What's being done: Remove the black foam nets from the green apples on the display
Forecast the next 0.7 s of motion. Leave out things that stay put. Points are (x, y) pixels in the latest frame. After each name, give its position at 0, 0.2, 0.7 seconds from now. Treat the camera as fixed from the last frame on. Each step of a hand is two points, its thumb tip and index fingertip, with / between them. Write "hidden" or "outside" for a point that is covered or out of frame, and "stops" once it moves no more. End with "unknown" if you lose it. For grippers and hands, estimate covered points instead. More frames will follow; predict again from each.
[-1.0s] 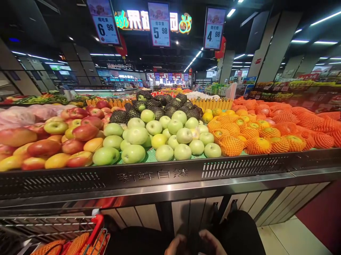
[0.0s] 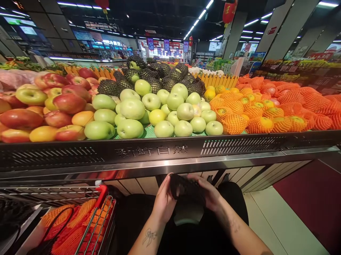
black foam net: (185, 188) (182, 194) (199, 190)
left hand: (170, 176)/(173, 175) (169, 176)/(173, 174) (202, 209)/(201, 208)
right hand: (197, 180)/(188, 177) (195, 194)/(189, 194) (198, 171)/(197, 179)

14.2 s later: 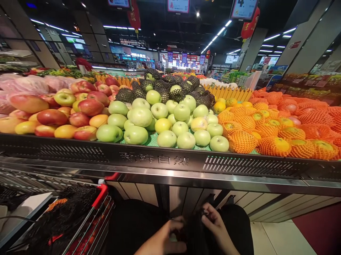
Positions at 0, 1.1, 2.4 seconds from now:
black foam net: (194, 228) (205, 228) (209, 230)
green apple: (167, 139) (166, 137) (194, 199)
left hand: (186, 245)/(186, 238) (172, 142)/(161, 129) (188, 210)/(192, 197)
right hand: (202, 215)/(202, 215) (217, 223)/(210, 210) (206, 214)/(205, 210)

